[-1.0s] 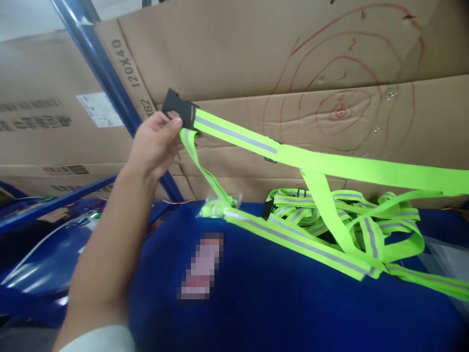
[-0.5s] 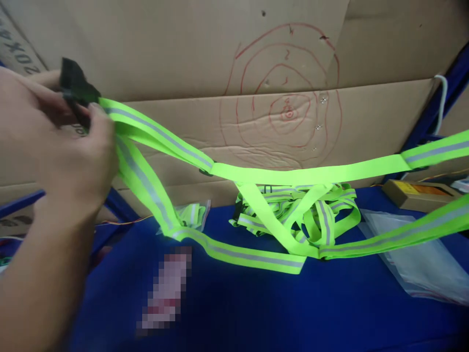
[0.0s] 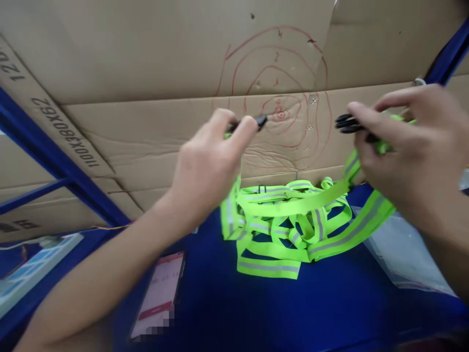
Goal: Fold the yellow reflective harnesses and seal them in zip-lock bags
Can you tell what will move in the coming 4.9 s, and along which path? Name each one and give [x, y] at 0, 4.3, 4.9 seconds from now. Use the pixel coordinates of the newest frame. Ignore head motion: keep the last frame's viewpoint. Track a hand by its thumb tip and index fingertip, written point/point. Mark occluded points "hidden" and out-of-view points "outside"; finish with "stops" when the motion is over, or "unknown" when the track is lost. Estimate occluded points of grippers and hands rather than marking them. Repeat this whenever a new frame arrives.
yellow reflective harness: [293, 217] [297, 270] [304, 271]
left hand: [236, 140]/[249, 130] [193, 281]/[208, 244] [200, 284]/[214, 259]
right hand: [364, 129]/[356, 105] [352, 261]/[340, 239] [267, 303]/[254, 273]

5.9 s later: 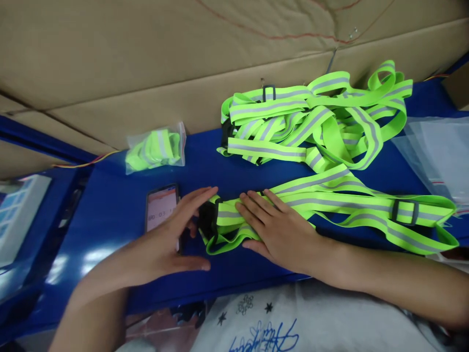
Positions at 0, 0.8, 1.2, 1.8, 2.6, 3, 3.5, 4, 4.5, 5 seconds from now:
yellow reflective harness: [326, 207] [328, 202] [329, 200] [297, 205] [300, 206] [291, 209] [318, 205] [324, 205] [320, 197] [315, 196]
right hand: [240, 245]/[236, 205] [288, 231]/[274, 199] [291, 234]/[277, 203] [336, 221]/[322, 187] [463, 210]/[422, 179] [327, 249]/[316, 194] [266, 230]/[252, 206] [263, 238]/[247, 210] [289, 222]/[268, 208] [304, 202]/[273, 196]

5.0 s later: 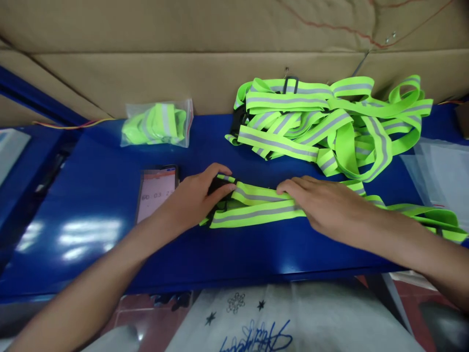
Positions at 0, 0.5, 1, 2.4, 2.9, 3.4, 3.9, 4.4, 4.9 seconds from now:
yellow reflective harness: [322, 200] [323, 202] [324, 201] [313, 203] [292, 200] [268, 200] [255, 193] [252, 191] [246, 190]
left hand: [235, 183]/[230, 177] [227, 188]/[227, 169] [218, 174]/[212, 157] [226, 186]/[240, 161] [253, 196]/[266, 181] [240, 190]/[237, 164] [231, 188]/[242, 155] [248, 190]/[241, 160] [220, 181]/[245, 163]
right hand: [308, 205]/[279, 194] [275, 220]/[258, 203] [282, 205]/[254, 193] [272, 223]/[254, 200] [267, 220]/[256, 198] [274, 225]/[257, 206] [283, 210]/[264, 190] [276, 222]/[261, 199] [287, 223]/[269, 203]

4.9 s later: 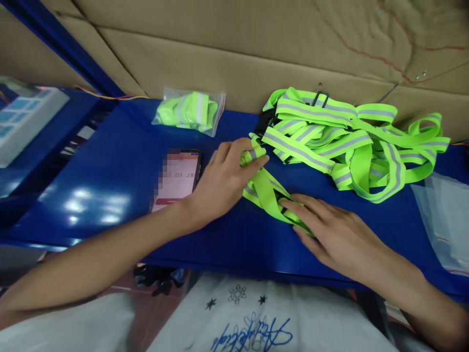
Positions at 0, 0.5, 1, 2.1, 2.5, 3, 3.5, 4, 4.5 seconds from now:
yellow reflective harness: [265, 186] [271, 189] [269, 184] [274, 198] [270, 192] [258, 180] [264, 180] [263, 183] [260, 189]
left hand: [242, 173]/[269, 160] [239, 182]/[270, 166] [258, 183]/[265, 156] [263, 200]/[271, 173] [263, 192]/[271, 151] [264, 186]/[262, 153] [259, 180]/[254, 140] [247, 186]/[266, 162] [269, 206]/[273, 192]
right hand: [299, 224]/[284, 201] [308, 211]/[301, 192] [297, 221]/[280, 198] [290, 157]/[272, 163] [278, 153]/[267, 161] [264, 209]/[254, 190] [273, 217]/[262, 205] [284, 171]/[253, 194] [262, 208]/[285, 202]

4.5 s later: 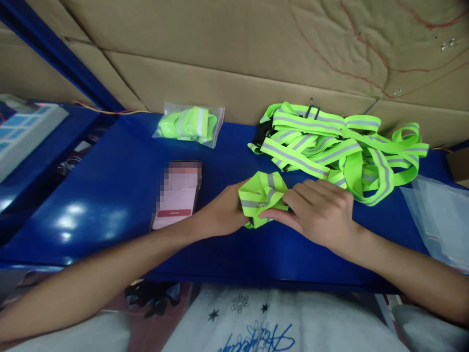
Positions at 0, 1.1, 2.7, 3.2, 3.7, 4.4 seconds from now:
yellow reflective harness: [262, 198] [271, 186] [275, 233] [280, 233] [285, 234] [295, 255]
clear zip-lock bag: [443, 220] [443, 220] [443, 220] [443, 220] [443, 220] outside
left hand: [271, 214]/[274, 201] [277, 212]/[267, 174] [273, 247]/[286, 211] unknown
right hand: [264, 216]/[285, 210] [274, 176]/[275, 172] [281, 248]/[278, 188] [386, 241]/[371, 216] outside/[446, 246] outside

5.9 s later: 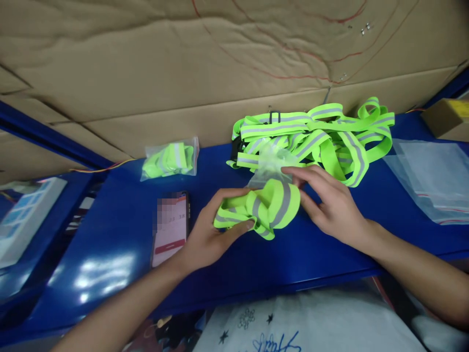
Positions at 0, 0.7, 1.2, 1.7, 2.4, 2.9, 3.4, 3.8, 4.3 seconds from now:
yellow reflective harness: [260, 207] [243, 193] [248, 197] [252, 210] [264, 229] [264, 227] [247, 218] [253, 224] [252, 216]
clear zip-lock bag: [273, 166] [298, 188] [277, 162] [277, 162] [286, 172] [277, 167] [276, 165] [287, 170] [318, 168]
left hand: [254, 222]/[248, 195] [244, 207]/[230, 192] [241, 213]/[228, 195] [244, 218]/[237, 196] [244, 242]/[268, 221] [236, 237]/[271, 211] [247, 232]/[242, 195] [249, 241]/[252, 202] [258, 228]/[253, 202]
right hand: [295, 190]/[280, 176] [278, 201]/[287, 199] [281, 208]/[293, 208] [276, 214]/[270, 194] [283, 199]/[290, 205] [281, 200]/[282, 200] [284, 210]/[281, 197] [284, 205]/[284, 202] [284, 214]/[275, 206]

